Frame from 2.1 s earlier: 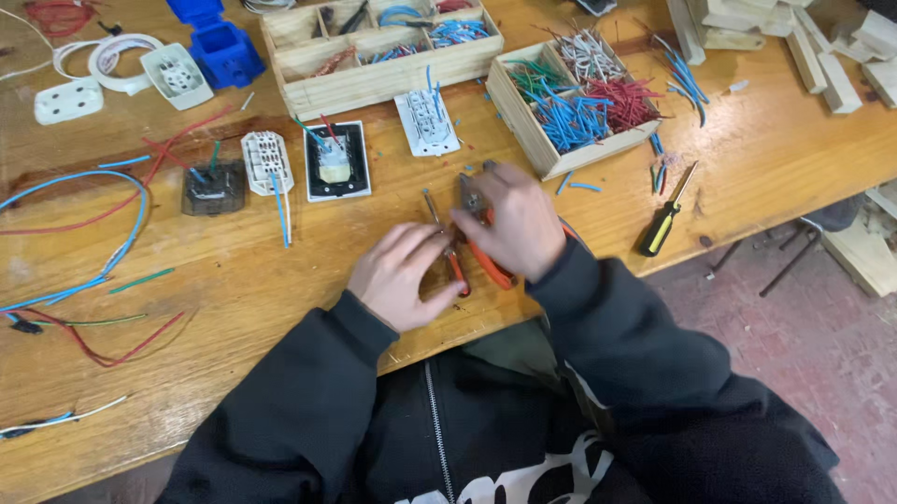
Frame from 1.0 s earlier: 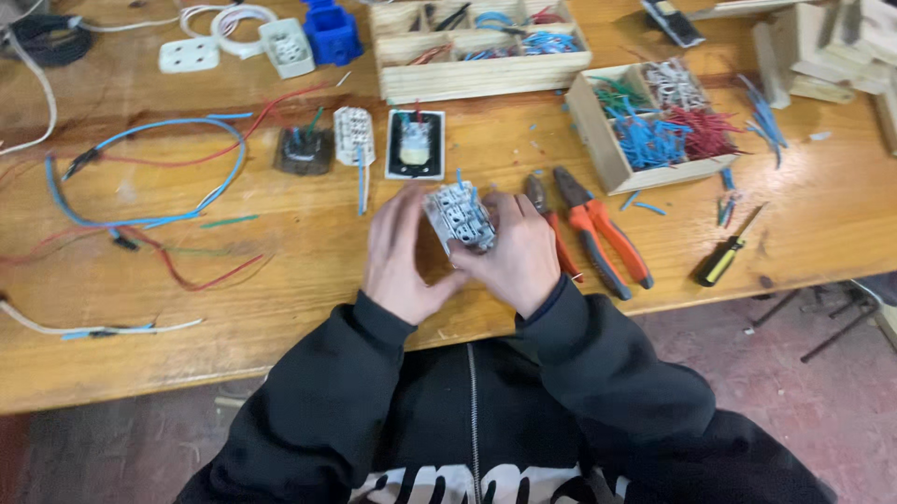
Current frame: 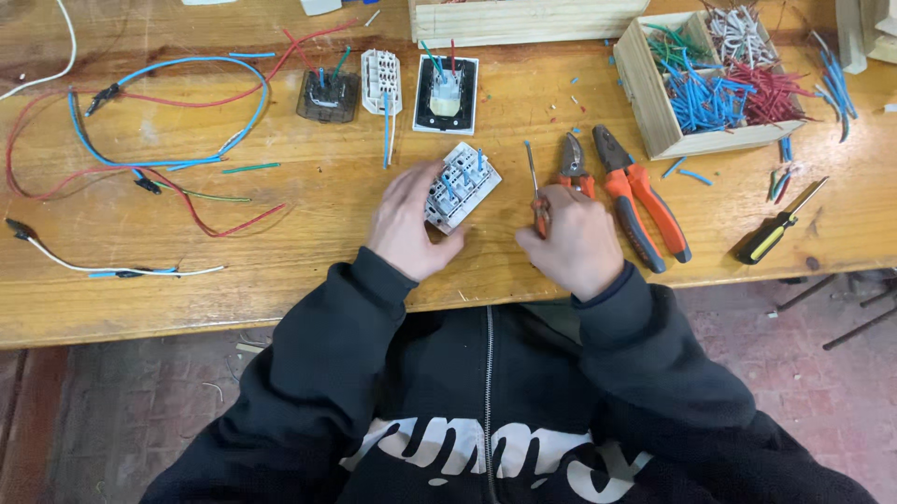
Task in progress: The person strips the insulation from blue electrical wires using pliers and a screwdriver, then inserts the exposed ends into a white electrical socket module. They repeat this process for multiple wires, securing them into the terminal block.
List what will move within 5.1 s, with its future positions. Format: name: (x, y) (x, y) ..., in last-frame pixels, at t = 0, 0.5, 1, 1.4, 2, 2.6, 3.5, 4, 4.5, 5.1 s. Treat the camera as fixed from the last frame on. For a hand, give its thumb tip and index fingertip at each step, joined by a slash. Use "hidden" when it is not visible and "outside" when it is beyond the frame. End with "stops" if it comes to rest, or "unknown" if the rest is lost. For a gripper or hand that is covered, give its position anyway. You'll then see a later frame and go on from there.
orange-handled screwdriver: (538, 200) (510, 234) (509, 241) (522, 225) (521, 224) (524, 224) (518, 225) (517, 228) (516, 227) (548, 190)
left hand: (449, 228)/(444, 167) (465, 218)/(450, 181) (463, 222)/(453, 179) (463, 215)/(445, 176) stops
right hand: (533, 229)/(541, 202) (513, 259)/(501, 238) (515, 253)/(492, 243) (512, 242)/(512, 222) (511, 243)/(522, 217) (525, 231)/(525, 227) (532, 237)/(530, 223) (533, 240)/(531, 222) (538, 233)/(532, 229) (553, 207)/(559, 200)

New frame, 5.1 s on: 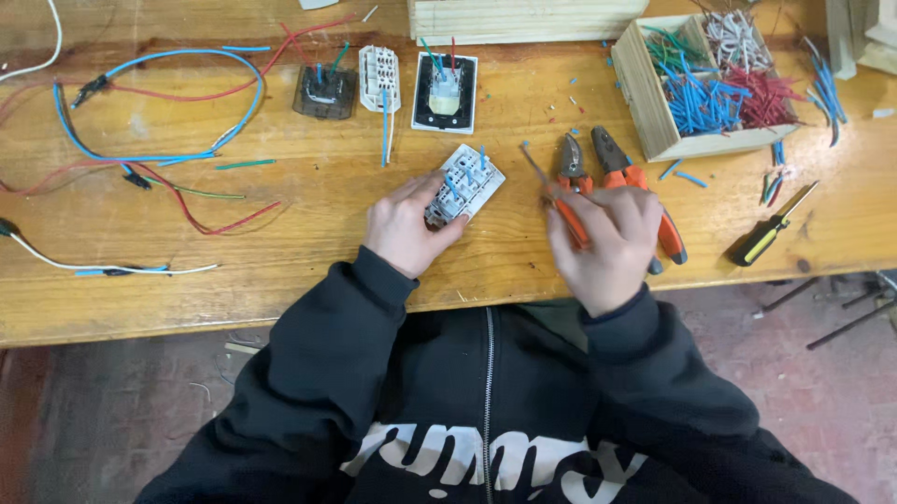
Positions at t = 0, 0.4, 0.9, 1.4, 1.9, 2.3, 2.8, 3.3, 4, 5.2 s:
white socket module: (465, 186) (464, 185) (464, 179) (464, 175) (466, 176) (460, 180) (449, 167) stops
orange-handled screwdriver: (552, 193) (522, 176) (520, 166) stops
short blue wire: (454, 189) (457, 194) (459, 188) (480, 173) (488, 174) (521, 155) (492, 179) (492, 183) stops
left hand: (466, 214)/(444, 175) (466, 217)/(447, 175) (462, 220)/(448, 175) (462, 223)/(452, 174) (469, 217)/(453, 170) (462, 217)/(444, 172) (463, 206)/(464, 179) (459, 202)/(463, 202) (463, 203)/(464, 208) (465, 205)/(472, 207)
right hand: (554, 209)/(560, 202) (542, 189)/(541, 184) (460, 203)/(463, 198) (464, 196)/(466, 203) (471, 189)/(468, 208) (502, 168)/(494, 183) (480, 198)/(471, 205) (477, 198)/(470, 205) (481, 191)/(468, 200) (481, 190)/(473, 205)

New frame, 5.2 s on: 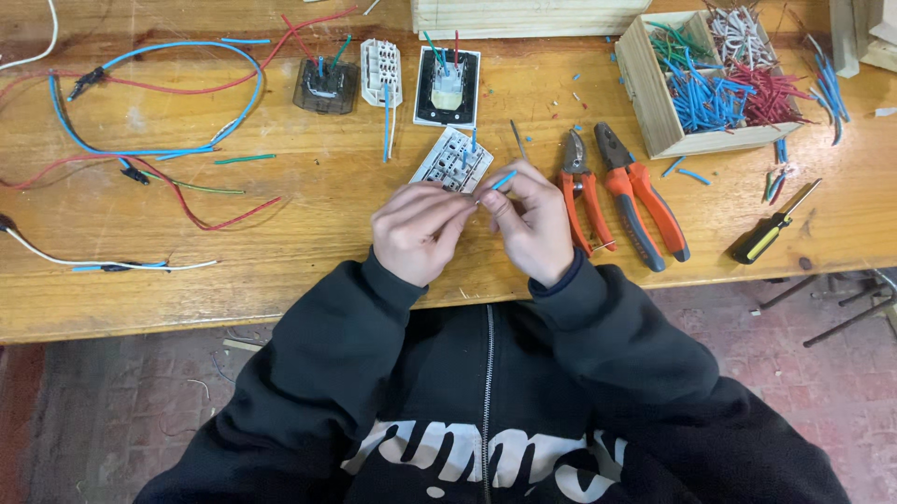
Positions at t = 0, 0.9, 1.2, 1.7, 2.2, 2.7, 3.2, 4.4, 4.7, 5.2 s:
right hand: (485, 187)/(477, 202) (484, 186)/(471, 191) (485, 190)/(469, 198) (479, 192)/(474, 185) (488, 190)/(490, 161) (488, 196)/(488, 180) (487, 193)/(496, 180) (485, 191)/(491, 174) (485, 191)/(490, 163) (477, 194)/(494, 166)

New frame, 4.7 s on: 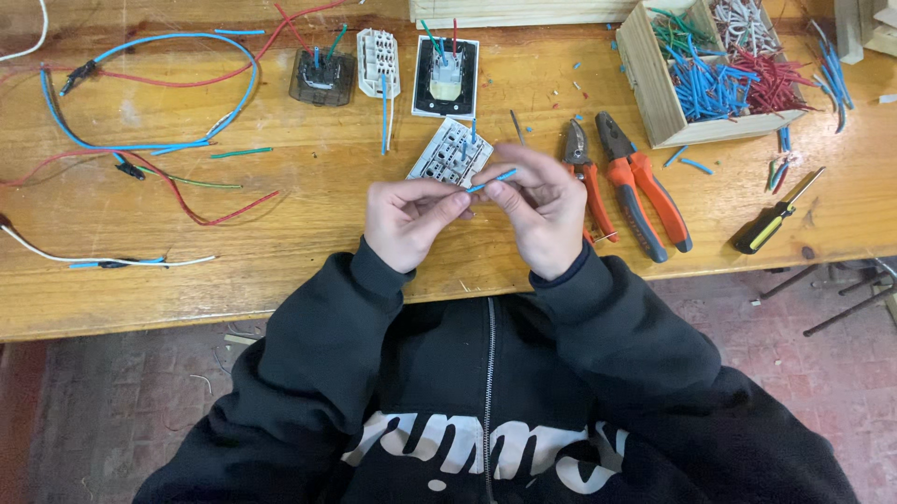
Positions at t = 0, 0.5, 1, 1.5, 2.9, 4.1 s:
short blue wire: (491, 181) (495, 181) (491, 182) (488, 185) (493, 183) (649, 149)
left hand: (468, 195)/(472, 190) (467, 197)/(470, 189) (467, 193)/(469, 188) (465, 191)/(465, 184) (467, 191)/(476, 189) (564, 200)/(570, 188)
right hand: (483, 184)/(488, 155) (475, 187)/(492, 158) (480, 182)/(493, 150) (485, 181)/(492, 153) (491, 182)/(495, 151) (648, 161)/(653, 149)

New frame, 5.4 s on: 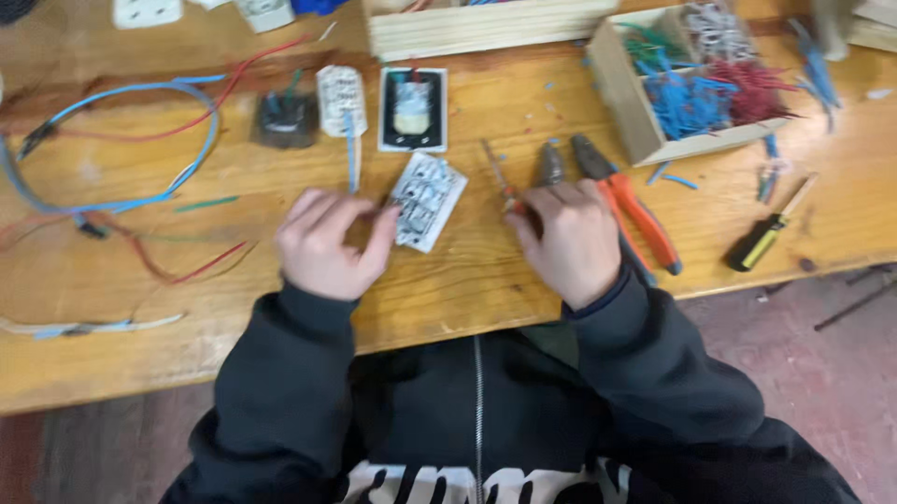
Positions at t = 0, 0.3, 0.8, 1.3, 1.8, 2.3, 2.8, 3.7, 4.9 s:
orange-handled screwdriver: (509, 193) (501, 204) (473, 259) (468, 257) (477, 246) (479, 244) (481, 240) (480, 242) (460, 183)
short blue wire: hidden (429, 188) (420, 192) (414, 202) (410, 199) (407, 197) (404, 197) (404, 197) (422, 208)
left hand: (395, 210)/(379, 220) (432, 230)/(402, 184) (417, 227)/(402, 182) (420, 236)/(399, 192) (422, 231)/(396, 196) (425, 233)/(395, 202) (425, 233)/(395, 204) (425, 233)/(396, 208) (425, 243)/(398, 195)
right hand: (512, 219)/(517, 205) (499, 220)/(511, 202) (482, 275)/(467, 250) (484, 257)/(461, 248) (482, 249)/(484, 233) (474, 260)/(488, 233) (492, 249)/(500, 224) (486, 261)/(492, 230) (424, 221)/(429, 205)

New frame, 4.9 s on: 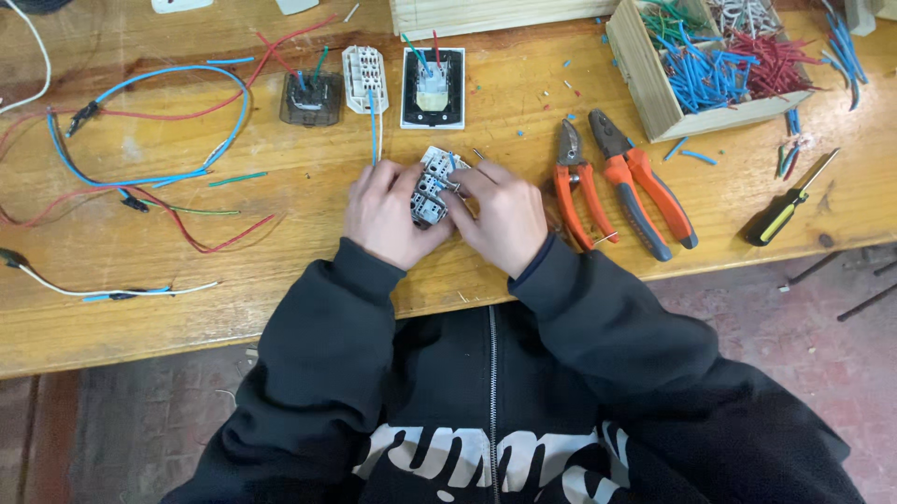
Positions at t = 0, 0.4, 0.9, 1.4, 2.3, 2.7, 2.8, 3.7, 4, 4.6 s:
short blue wire: (444, 181) (445, 176) (472, 149) (487, 168) (492, 181) (488, 181) (492, 185) (496, 176) (512, 177) (575, 194)
left hand: (446, 218)/(420, 171) (445, 219)/(422, 169) (446, 220)/(419, 170) (472, 211)/(464, 184) (462, 200)/(464, 200) (458, 197)/(460, 191) (459, 199)/(464, 193) (461, 198)/(461, 191) (476, 207)/(478, 202) (534, 237)/(534, 224)
right hand: (446, 194)/(451, 179) (443, 187)/(445, 187) (458, 168)/(457, 181) (475, 185)/(469, 191) (475, 188)/(465, 193) (467, 198)/(464, 187) (466, 197)/(462, 189) (506, 171)/(501, 163) (518, 184)/(525, 171) (588, 219)/(583, 214)

